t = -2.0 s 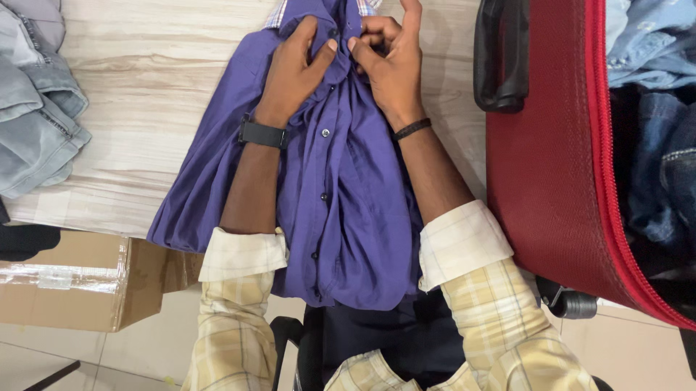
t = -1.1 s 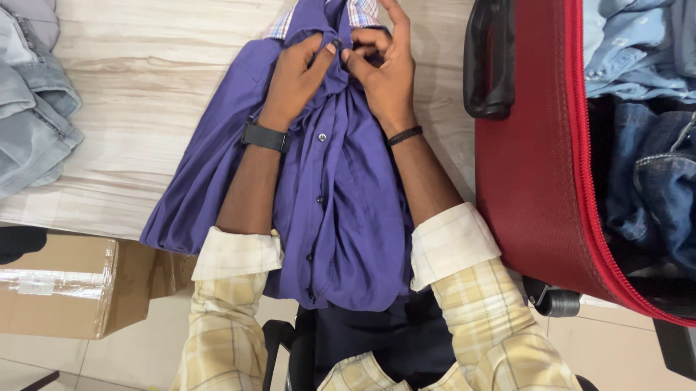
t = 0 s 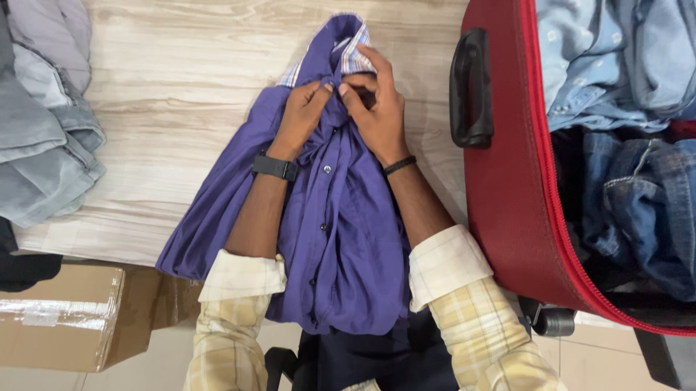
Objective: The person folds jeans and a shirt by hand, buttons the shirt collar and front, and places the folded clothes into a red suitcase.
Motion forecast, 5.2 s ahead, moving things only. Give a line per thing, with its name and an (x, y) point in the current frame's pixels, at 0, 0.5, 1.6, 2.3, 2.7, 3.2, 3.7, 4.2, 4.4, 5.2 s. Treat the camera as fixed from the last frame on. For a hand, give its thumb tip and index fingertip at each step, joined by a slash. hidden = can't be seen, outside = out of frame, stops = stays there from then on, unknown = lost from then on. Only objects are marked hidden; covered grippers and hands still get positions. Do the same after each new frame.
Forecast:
left hand: (329, 86)/(329, 105) (327, 95)/(333, 106) (336, 95)/(330, 100) (343, 92)/(338, 99) (334, 83)/(331, 80) (317, 73)/(320, 80) (301, 69)/(285, 74) (336, 88)/(331, 88) (338, 91)/(333, 94) (332, 82)/(335, 91)
right hand: (345, 89)/(365, 48) (339, 94)/(365, 44) (348, 92)/(359, 64) (350, 86)/(360, 61) (348, 86)/(362, 62) (351, 81)/(364, 69) (351, 86)/(357, 87) (353, 89)/(350, 77) (350, 91)/(354, 74) (367, 98)/(372, 75)

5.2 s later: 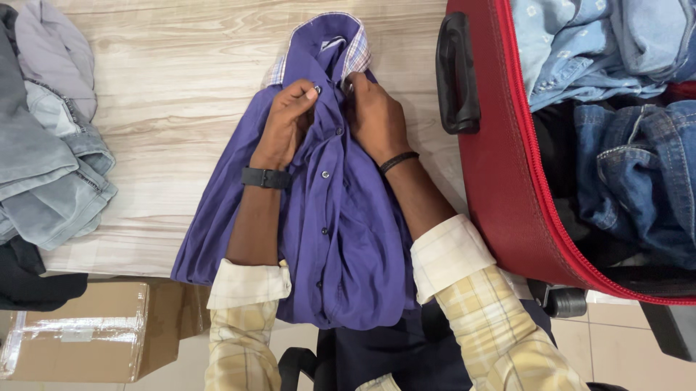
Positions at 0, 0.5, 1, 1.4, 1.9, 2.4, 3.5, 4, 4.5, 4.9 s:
purple shirt with plaid collar: (329, 195) (326, 197) (327, 198) (325, 197) (326, 197) (323, 195) (328, 198) (329, 196) (325, 196) (316, 161)
left hand: (313, 91)/(318, 99) (328, 95)/(326, 104) (329, 98)/(327, 106) (325, 97)/(326, 104) (323, 99)/(324, 103) (323, 99)/(319, 97) (331, 99)/(328, 95) (325, 93)/(327, 97) (320, 88)/(321, 89) (312, 78)/(304, 66)
right hand: (352, 101)/(353, 78) (338, 89)/(355, 55) (342, 87)/(355, 55) (335, 99)/(344, 62) (335, 102)/(336, 80) (331, 105)/(332, 91) (338, 104)/(345, 97) (333, 103)/(335, 93) (344, 83)/(338, 84) (326, 123)/(335, 109)

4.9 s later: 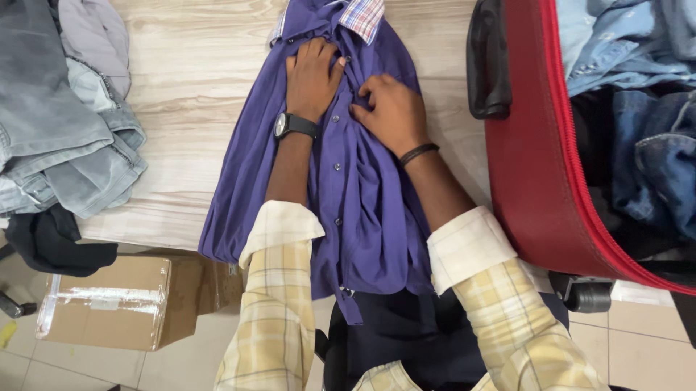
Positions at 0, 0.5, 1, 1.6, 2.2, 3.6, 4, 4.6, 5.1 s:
purple shirt with plaid collar: (340, 147) (343, 161) (348, 164) (352, 171) (359, 163) (353, 163) (356, 161) stops
left hand: (343, 63)/(335, 50) (349, 102)/(343, 99) (353, 92)/(352, 90) (365, 105)/(364, 98) (370, 103)/(366, 100) (367, 86)/(368, 88) stops
right hand: (355, 109)/(365, 95) (368, 89)/(372, 85) (377, 107)/(380, 87) (384, 107)/(395, 80) (391, 83)/(399, 68) (378, 87)/(394, 54) (376, 86)/(400, 51) (379, 92)/(391, 59) (376, 91)/(391, 61)

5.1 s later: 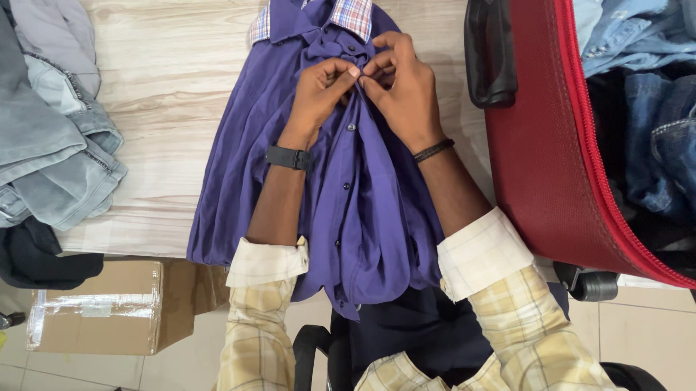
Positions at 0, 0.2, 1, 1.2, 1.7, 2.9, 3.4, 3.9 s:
left hand: (355, 71)/(360, 75) (355, 68)/(358, 70) (356, 74)/(351, 71) (356, 74)/(354, 73) (354, 79)/(358, 78) (352, 77)/(350, 86) (353, 83)/(346, 91) (357, 77)/(349, 80)
right hand: (363, 77)/(378, 42) (365, 73)/(385, 48) (374, 71)/(390, 56) (370, 71)/(384, 51) (370, 75)/(366, 67) (365, 74)/(360, 68) (364, 80)/(364, 74) (369, 72)/(374, 70)

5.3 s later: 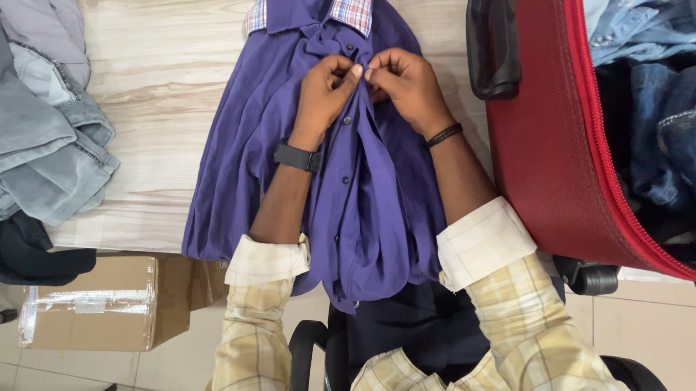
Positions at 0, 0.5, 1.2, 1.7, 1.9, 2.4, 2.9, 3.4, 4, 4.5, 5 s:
purple shirt with plaid collar: (347, 146) (346, 146) (344, 145) (345, 145) (343, 145) (342, 115) (332, 110) (333, 127) (334, 126) stops
left hand: (360, 70)/(357, 74) (356, 69)/(357, 67) (361, 86)/(359, 81) (358, 73)/(356, 73) (354, 68)/(354, 68) (337, 18)/(332, 17) (304, 34)/(310, 9) (338, 69)/(333, 60) (327, 50)/(327, 48) (342, 59)/(337, 49) (338, 52)/(341, 46)
right hand: (370, 70)/(368, 71) (373, 69)/(367, 68) (372, 82)/(373, 84) (365, 71)/(367, 75) (367, 69)/(365, 70) (370, 72)/(372, 65) (361, 74)/(366, 60) (359, 64)/(371, 61) (353, 78)/(353, 66) (375, 35)/(371, 35) (361, 51)/(361, 40)

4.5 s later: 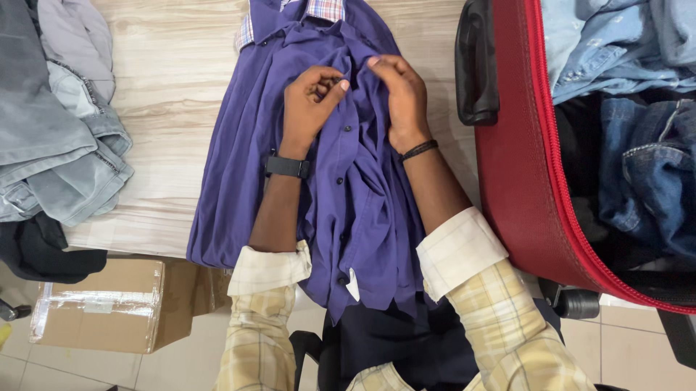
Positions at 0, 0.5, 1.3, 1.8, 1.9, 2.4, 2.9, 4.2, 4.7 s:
right hand: (374, 64)/(371, 64) (361, 78)/(361, 68) (355, 78)/(374, 45) (355, 80)/(376, 45) (354, 82)/(374, 46) (355, 85)/(373, 56) (348, 89)/(362, 59) (362, 79)/(377, 65) (366, 82)/(379, 69)

